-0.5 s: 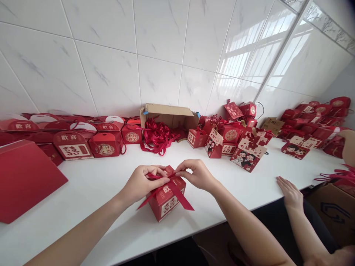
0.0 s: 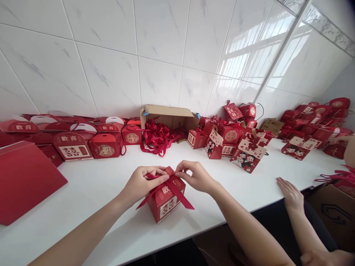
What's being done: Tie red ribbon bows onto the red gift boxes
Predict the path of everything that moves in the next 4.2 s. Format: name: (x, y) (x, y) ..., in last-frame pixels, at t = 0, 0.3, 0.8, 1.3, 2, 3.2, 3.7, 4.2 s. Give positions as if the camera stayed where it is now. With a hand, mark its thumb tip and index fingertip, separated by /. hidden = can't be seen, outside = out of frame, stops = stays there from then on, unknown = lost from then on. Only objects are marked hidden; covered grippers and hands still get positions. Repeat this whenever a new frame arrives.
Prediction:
red gift box with ribbon bow: (166, 198) (167, 196) (170, 193) (166, 192) (166, 195) hidden (256, 176) (256, 176)
plain red tapered gift box: (25, 180) (25, 180) (25, 180) (25, 180) (25, 180) (25, 180) (81, 171) (110, 167)
left hand: (170, 176)/(167, 183) (171, 179)/(167, 183) (171, 182)/(166, 181) (171, 180)/(167, 183) (169, 184)/(164, 187) (155, 176)/(148, 157) unknown
right hand: (177, 173)/(176, 175) (178, 174)/(176, 176) (178, 174)/(178, 176) (178, 174)/(178, 175) (178, 183)/(177, 177) unknown

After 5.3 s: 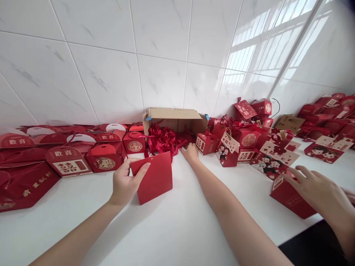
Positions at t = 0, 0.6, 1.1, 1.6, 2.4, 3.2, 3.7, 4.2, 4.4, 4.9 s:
plain red tapered gift box: (154, 177) (156, 185) stops
gold handle strap: hidden (182, 111) (163, 170) (161, 184) (169, 208) (178, 165) (174, 160) (157, 176) (160, 171) (169, 170)
right hand: (184, 146)/(187, 143) (202, 117)/(196, 116) (196, 161)/(198, 149) (194, 160)/(195, 163) (186, 180)/(193, 191) (183, 166)/(185, 168) (185, 157)/(179, 166) (174, 165)/(165, 176) (182, 159)/(173, 169) (182, 159)/(178, 164)

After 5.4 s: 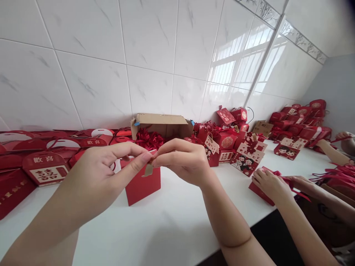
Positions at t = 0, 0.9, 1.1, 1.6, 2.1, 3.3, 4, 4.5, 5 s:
plain red tapered gift box: (143, 183) (143, 183) (143, 183) (144, 167) (141, 151) (148, 164) (163, 152) (153, 166) (156, 164)
gold handle strap: (149, 169) (158, 168) (159, 176) (155, 169) (142, 168) (147, 156) (157, 145) (117, 162) (136, 169)
right hand: (162, 158)/(153, 171) (167, 155)/(157, 168) (166, 159)/(159, 171) (165, 157)/(165, 160) (159, 148)/(163, 150) (156, 149)/(158, 148) (171, 138)/(183, 137) (157, 166)/(169, 160) (157, 168)/(170, 160)

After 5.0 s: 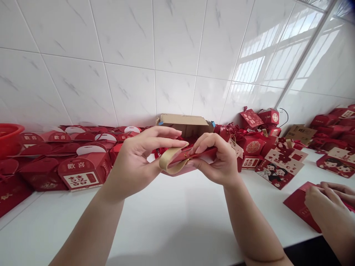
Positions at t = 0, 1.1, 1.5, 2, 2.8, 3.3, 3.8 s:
plain red tapered gift box: (186, 159) (196, 146) (190, 145) (183, 157) (180, 164) (180, 168) (176, 179)
gold handle strap: (169, 161) (178, 164) (176, 158) (172, 156) (171, 144) (173, 138) (180, 143)
left hand: (180, 154)/(187, 145) (181, 155)/(192, 155) (178, 151)/(189, 150) (178, 156)/(190, 149) (178, 152)/(185, 139) (176, 145)/(177, 138) (180, 143)/(180, 137)
right hand: (186, 162)/(199, 156) (189, 156)/(194, 142) (191, 147)/(189, 147) (188, 149)/(191, 153) (185, 148)/(191, 151) (181, 145)/(185, 145) (179, 162)/(187, 157)

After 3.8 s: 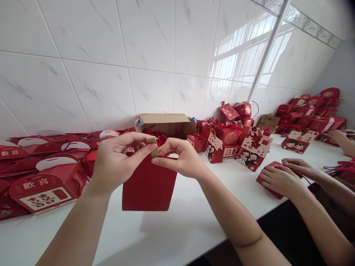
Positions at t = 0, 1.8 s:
plain red tapered gift box: (149, 182) (245, 164)
gold handle strap: (153, 146) (253, 141)
red gift box with cord handle: (47, 190) (107, 184)
left hand: (154, 145)/(153, 140) (106, 188)/(94, 188)
right hand: (154, 164)/(162, 158) (200, 180)/(194, 167)

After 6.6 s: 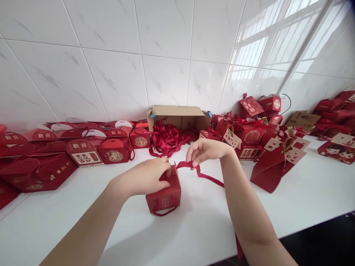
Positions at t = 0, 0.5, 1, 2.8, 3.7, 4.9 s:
long red ribbon: (207, 177) (205, 177) (200, 176) (188, 183) (189, 196) (194, 196)
left hand: (165, 183)/(163, 183) (168, 179)/(165, 178) (168, 170)/(160, 178) unknown
right hand: (195, 168)/(188, 164) (192, 173)/(184, 168) (187, 159)/(180, 157) (199, 125)/(196, 136) (161, 160)/(166, 162) (159, 170)/(164, 174)

